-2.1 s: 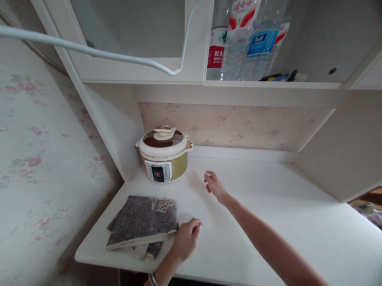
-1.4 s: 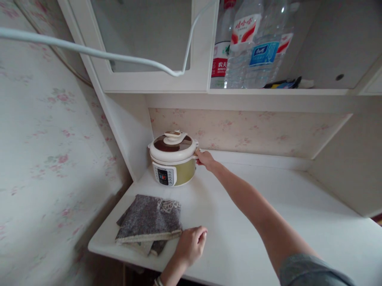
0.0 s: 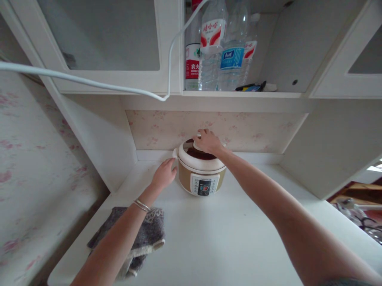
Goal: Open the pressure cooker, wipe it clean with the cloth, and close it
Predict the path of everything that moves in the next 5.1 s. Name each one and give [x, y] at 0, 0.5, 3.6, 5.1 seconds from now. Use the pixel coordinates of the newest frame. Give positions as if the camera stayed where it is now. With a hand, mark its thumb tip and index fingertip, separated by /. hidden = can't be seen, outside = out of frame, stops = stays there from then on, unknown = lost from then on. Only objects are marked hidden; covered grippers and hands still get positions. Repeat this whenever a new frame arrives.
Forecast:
white and brown cooker lid: [202, 153] [202, 152] hidden [270, 151]
left hand: [177, 168]/[177, 159] [176, 159]/[177, 156] [174, 161]/[174, 163] [180, 151]/[180, 151]

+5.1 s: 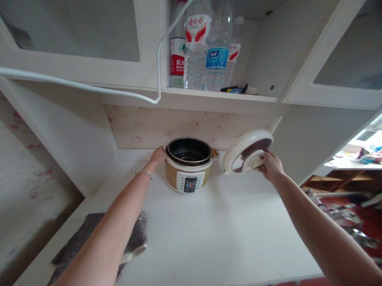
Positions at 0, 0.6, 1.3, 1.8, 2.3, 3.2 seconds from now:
white and brown cooker lid: [248, 152] [235, 162] [235, 178] [241, 178] stops
left hand: [165, 150]/[165, 151] [166, 150]/[163, 148] [165, 150]/[165, 149] [171, 181]/[172, 181] [185, 198]/[177, 180] unknown
right hand: [259, 155]/[259, 151] [240, 170]/[248, 165] [238, 187]/[241, 181] [251, 188]/[247, 189] [240, 180]/[236, 181] [207, 155]/[210, 159]

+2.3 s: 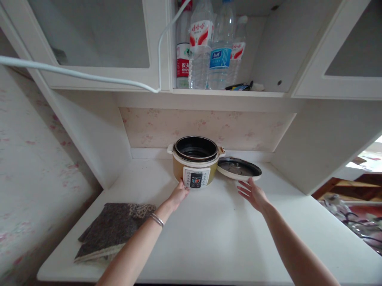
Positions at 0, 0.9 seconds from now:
right hand: [248, 178]/[244, 179] [213, 152]/[216, 156]

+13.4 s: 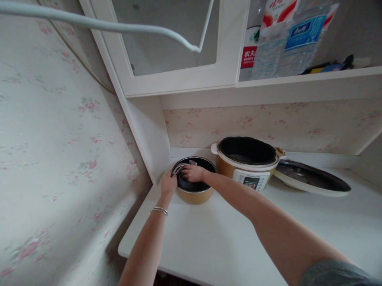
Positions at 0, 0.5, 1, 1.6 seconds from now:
gray patterned cloth: [184, 170] [191, 183] [208, 181] [238, 179]

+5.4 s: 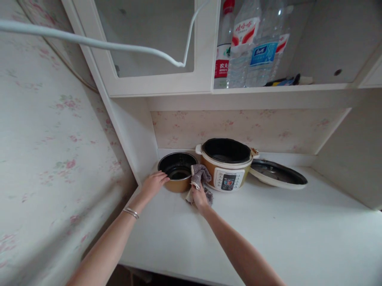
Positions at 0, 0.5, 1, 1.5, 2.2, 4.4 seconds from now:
gray patterned cloth: [201, 183] [201, 183] [199, 186] [202, 187] [226, 215] [225, 160]
left hand: [170, 178]/[170, 177] [169, 175]/[171, 169] [175, 177]/[173, 175] [197, 189]/[196, 178] [228, 190]/[227, 187] [230, 157]/[230, 155]
right hand: [192, 184]/[196, 178] [194, 184]/[196, 177] [191, 188]/[194, 180] [194, 189]/[194, 182] [258, 198]/[237, 198] [279, 219]/[272, 218]

